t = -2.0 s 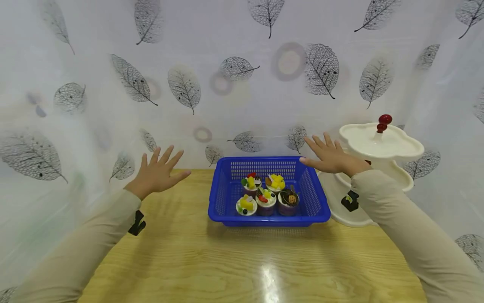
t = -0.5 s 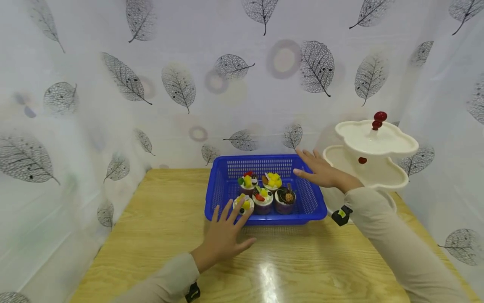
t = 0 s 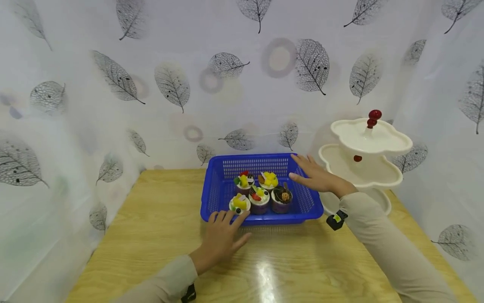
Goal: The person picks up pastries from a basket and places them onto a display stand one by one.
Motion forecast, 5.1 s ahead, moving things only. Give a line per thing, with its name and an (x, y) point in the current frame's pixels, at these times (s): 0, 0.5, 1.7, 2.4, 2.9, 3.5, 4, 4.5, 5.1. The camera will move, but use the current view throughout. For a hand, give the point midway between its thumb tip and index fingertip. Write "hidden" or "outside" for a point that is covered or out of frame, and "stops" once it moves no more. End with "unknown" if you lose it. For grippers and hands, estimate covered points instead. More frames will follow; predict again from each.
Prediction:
chocolate cupcake with cookie topping: (281, 199) (281, 199) (281, 199) (281, 198) (286, 189) (309, 158) (356, 130) (395, 117) (402, 126)
right hand: (292, 165) (289, 170) (282, 194) (281, 198) (287, 185) (309, 156) (357, 132) (393, 118) (401, 124)

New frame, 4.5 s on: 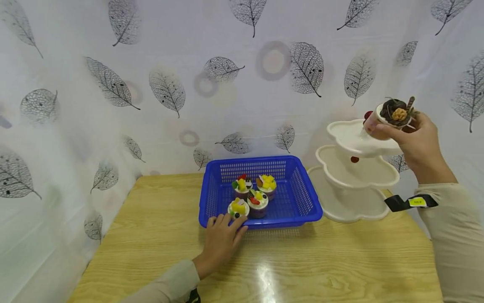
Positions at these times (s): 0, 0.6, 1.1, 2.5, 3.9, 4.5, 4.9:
chocolate cupcake with cookie topping: (390, 118) (396, 126) (392, 131) stops
right hand: (388, 118) (396, 124) (391, 130) (348, 130) (259, 202) stops

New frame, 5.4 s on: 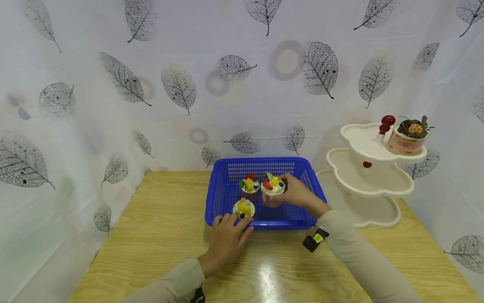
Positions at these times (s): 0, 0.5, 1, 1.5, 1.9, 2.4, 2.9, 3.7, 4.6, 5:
cream cupcake with strawberry and chocolate lattice: (273, 191) (303, 158) (349, 132) (382, 134) (381, 136) stops
right hand: (275, 189) (306, 155) (355, 130) (387, 131) (384, 135) (384, 136) (385, 136) (378, 130) (275, 178) (277, 182)

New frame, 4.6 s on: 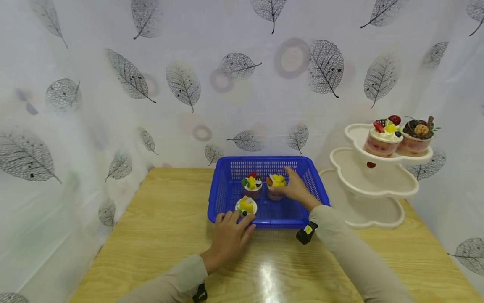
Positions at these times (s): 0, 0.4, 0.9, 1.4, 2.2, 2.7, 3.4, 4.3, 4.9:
cupcake with yellow mango topping: (276, 186) (276, 186) (275, 186) (275, 186) (281, 180) (302, 172) (335, 174) (370, 178) (385, 178)
right hand: (278, 177) (280, 181) (278, 188) (279, 189) (282, 181) (305, 172) (339, 172) (370, 174) (388, 175)

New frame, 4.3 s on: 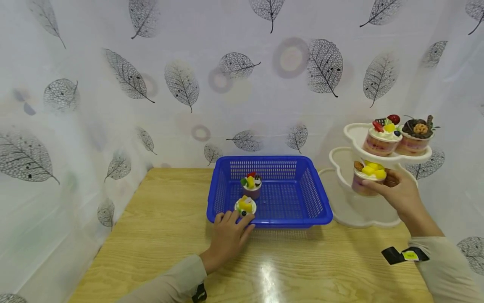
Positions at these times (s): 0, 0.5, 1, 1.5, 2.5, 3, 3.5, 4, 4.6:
cupcake with yellow mango topping: (369, 178) (384, 178) (397, 177) (400, 177) stops
right hand: (369, 174) (388, 175) (400, 171) (403, 172) (414, 176) (361, 178) (278, 193) (252, 207) (248, 207)

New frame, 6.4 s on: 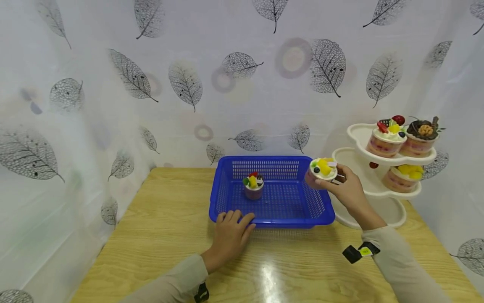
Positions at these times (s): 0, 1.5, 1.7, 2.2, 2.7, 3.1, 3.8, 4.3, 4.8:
cream cupcake with yellow fruit and blueberry: (321, 173) (369, 175) stops
right hand: (326, 171) (372, 173) (372, 173) (371, 172) (371, 174) (371, 175) (361, 179) (297, 177) (261, 180)

